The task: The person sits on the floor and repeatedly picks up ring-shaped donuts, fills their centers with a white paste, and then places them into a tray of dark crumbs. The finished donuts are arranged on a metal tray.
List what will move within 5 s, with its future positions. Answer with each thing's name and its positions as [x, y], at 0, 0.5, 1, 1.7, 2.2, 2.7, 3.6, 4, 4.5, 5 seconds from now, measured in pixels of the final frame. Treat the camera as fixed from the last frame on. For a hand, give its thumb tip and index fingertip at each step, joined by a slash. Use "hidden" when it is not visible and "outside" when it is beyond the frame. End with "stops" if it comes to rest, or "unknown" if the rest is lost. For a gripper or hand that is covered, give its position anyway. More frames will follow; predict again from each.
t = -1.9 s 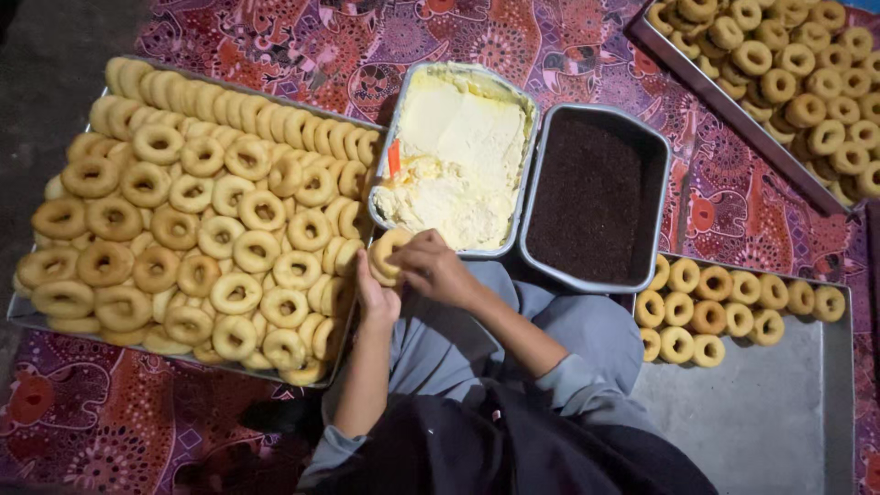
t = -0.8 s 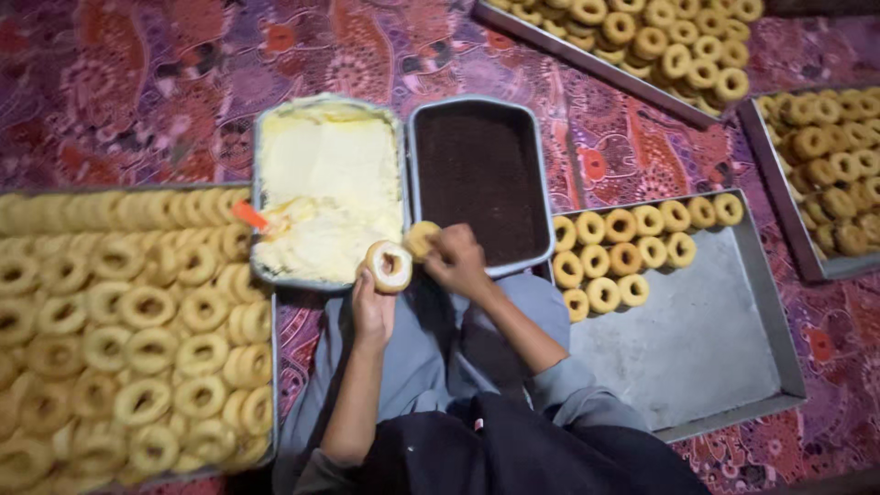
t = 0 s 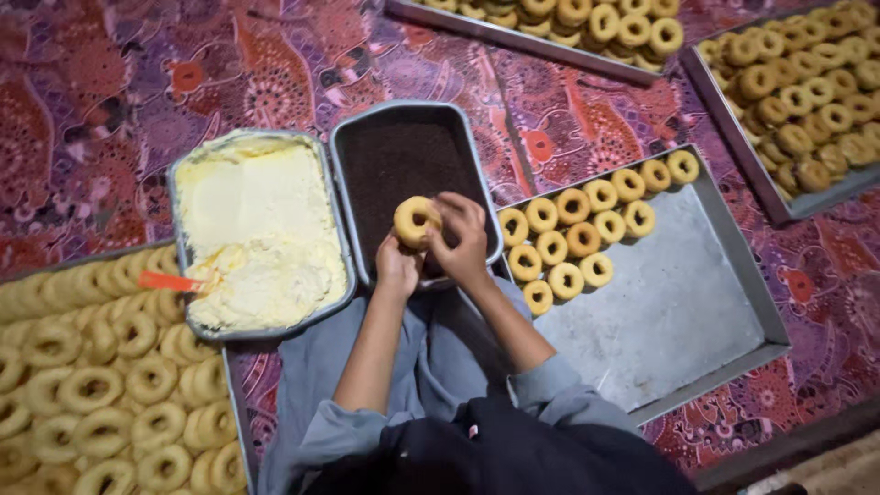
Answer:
golden ring donut: [417, 220] [647, 255] [614, 260] stops
golden ring donut: [413, 237] [643, 265] hidden hidden hidden hidden hidden hidden hidden hidden
golden ring donut: hidden [583, 402] [583, 402] [581, 339] [314, 369] [216, 316] [230, 357] [298, 321] [230, 300] [378, 248]
golden ring donut: hidden [578, 415] [578, 415] [577, 352] [304, 385] [241, 376] [241, 347] [296, 315] [239, 343] [325, 279]
left hand: [399, 226]/[412, 214] [416, 253]/[393, 226] [410, 285]/[392, 263] [424, 333]/[415, 312] [294, 358]/[313, 340] [214, 388]/[231, 364] [228, 363]/[245, 333] [283, 325]/[297, 302] [220, 363]/[230, 339] [316, 289]/[319, 277]
right hand: [432, 224]/[445, 198] [645, 253]/[651, 253] [601, 328]/[609, 314] [576, 349]/[583, 318] [331, 414]/[315, 392] [239, 341]/[224, 331] [265, 356]/[247, 346] [324, 333]/[308, 321] [251, 315]/[236, 304] [383, 266]/[380, 254]

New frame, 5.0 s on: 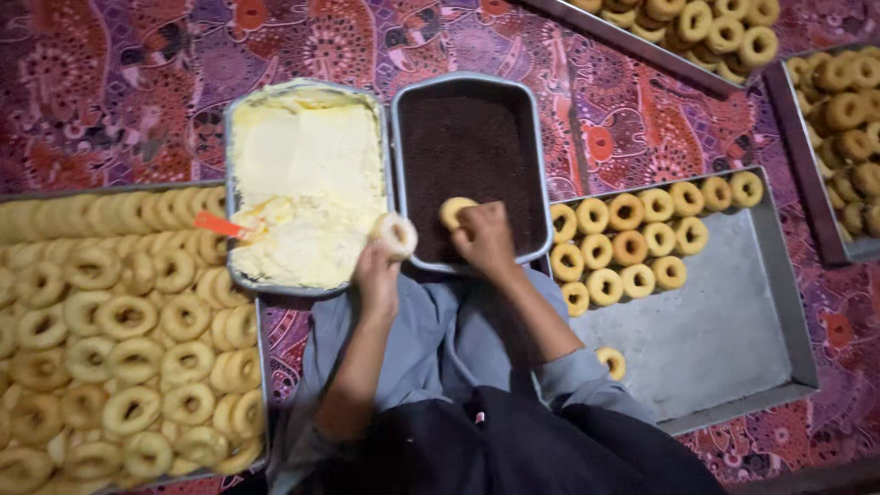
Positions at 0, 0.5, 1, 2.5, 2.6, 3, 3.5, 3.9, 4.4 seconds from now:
golden ring donut: [459, 213] [480, 190] [599, 217] [705, 228] stops
golden ring donut: [395, 235] [454, 200] [588, 219] hidden hidden hidden hidden hidden hidden
golden ring donut: [609, 364] [609, 364] hidden [529, 323] [432, 344] [321, 379] [350, 344] [311, 352] [258, 288]
golden ring donut: hidden hidden hidden hidden hidden hidden [253, 383] [308, 356] [288, 297]
left hand: [382, 243]/[383, 232] [439, 199]/[451, 194] [508, 219]/[496, 203] [350, 341]/[340, 324] [379, 357]/[371, 330] [218, 393]/[216, 392] [251, 380]/[220, 389] [290, 344]/[292, 336] [255, 301]/[283, 279]
right hand: [456, 232]/[455, 220] [496, 213]/[495, 196] [620, 230]/[607, 220] [537, 319]/[545, 299] [446, 327]/[442, 309] [350, 350]/[333, 344] [379, 343]/[370, 318] [328, 376]/[324, 352] [290, 299]/[276, 284]

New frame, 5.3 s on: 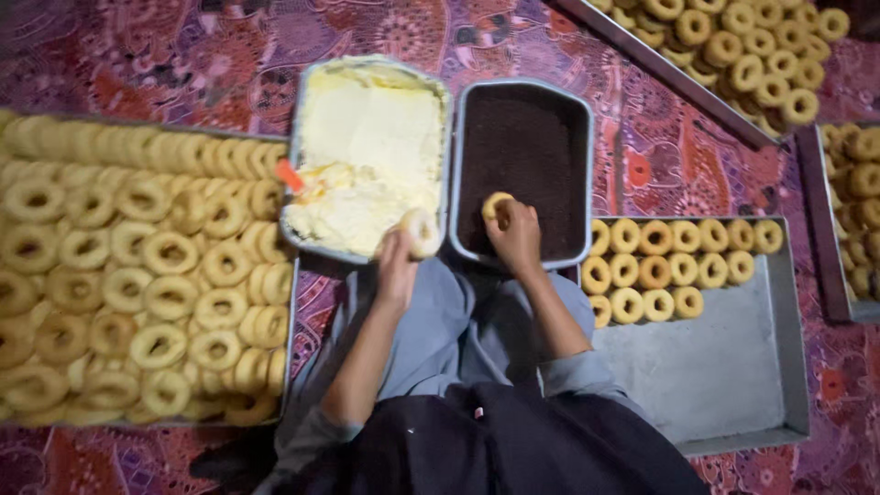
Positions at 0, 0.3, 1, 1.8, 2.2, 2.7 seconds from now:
golden ring donut: [499, 209] [531, 219] [654, 244] [778, 288] [744, 276] [744, 276]
golden ring donut: [419, 232] [488, 209] [634, 243] hidden hidden hidden
left hand: [402, 232]/[410, 220] [495, 215]/[491, 206] [541, 230]/[531, 209] [209, 417]/[205, 418] [234, 359]/[190, 371] [253, 354]/[221, 346]
right hand: [488, 217]/[493, 203] [550, 220]/[544, 210] [664, 251]/[657, 245] [775, 277]/[765, 261] [706, 273]/[713, 276] [377, 348]/[365, 337]

